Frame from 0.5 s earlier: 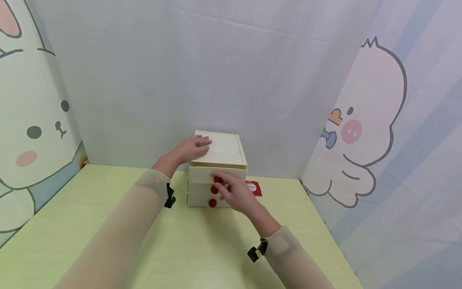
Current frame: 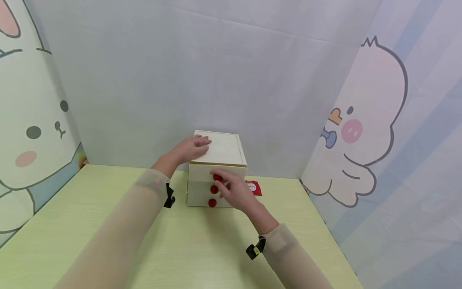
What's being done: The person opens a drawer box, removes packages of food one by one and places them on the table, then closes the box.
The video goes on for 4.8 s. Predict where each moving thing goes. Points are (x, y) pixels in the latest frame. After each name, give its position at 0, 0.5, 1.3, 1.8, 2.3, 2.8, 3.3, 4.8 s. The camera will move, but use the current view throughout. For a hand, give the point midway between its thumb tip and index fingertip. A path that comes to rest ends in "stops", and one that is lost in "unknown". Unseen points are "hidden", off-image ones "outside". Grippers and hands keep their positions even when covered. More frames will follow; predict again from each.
right hand: (211, 181) (211, 178) (212, 177) (211, 187) (212, 195) (208, 195) (208, 195) (208, 201)

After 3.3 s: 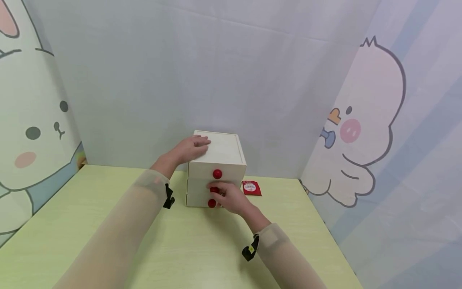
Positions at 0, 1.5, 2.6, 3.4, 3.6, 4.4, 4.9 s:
white drawer with red knob: (214, 188) (214, 191) (213, 193) (213, 195) (213, 196) stops
right hand: (208, 195) (208, 201) (207, 209) (208, 214) (208, 216) (209, 220) (208, 222)

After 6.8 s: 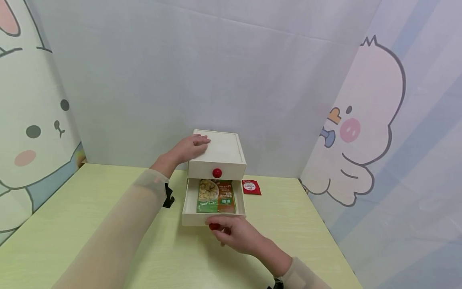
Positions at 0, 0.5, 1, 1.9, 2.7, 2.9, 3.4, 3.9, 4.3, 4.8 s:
right hand: (207, 234) (207, 237) (207, 242) (207, 248) (210, 252) (213, 254) (212, 215) (211, 205) (209, 205) (212, 210)

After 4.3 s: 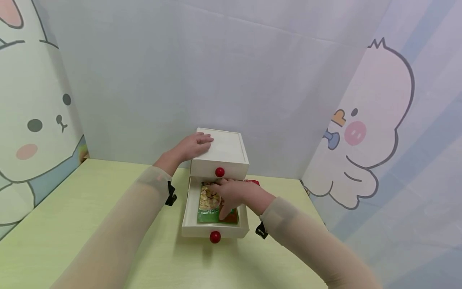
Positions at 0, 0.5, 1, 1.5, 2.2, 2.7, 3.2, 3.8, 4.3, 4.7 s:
green and brown food packet: (217, 204) (217, 204) (216, 201) (217, 202) (217, 202) (222, 199) (233, 195) (247, 190) (262, 188) (275, 186)
right hand: (211, 205) (214, 210) (214, 206) (221, 213) (225, 205) (232, 201) (243, 197) (262, 195) (275, 192) (285, 188)

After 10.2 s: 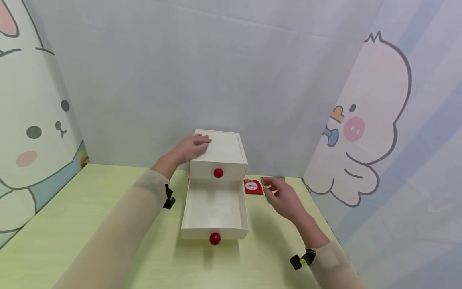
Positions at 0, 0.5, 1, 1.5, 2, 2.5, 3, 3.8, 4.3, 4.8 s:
white drawer with red knob: (215, 210) (215, 210) (215, 210) (215, 210) (214, 210) (214, 210) (214, 207) (214, 204) (214, 201) (214, 200)
right hand: (263, 187) (243, 203) (225, 229) (212, 249) (208, 250) (206, 246) (206, 239) (207, 231) (207, 225) (206, 222)

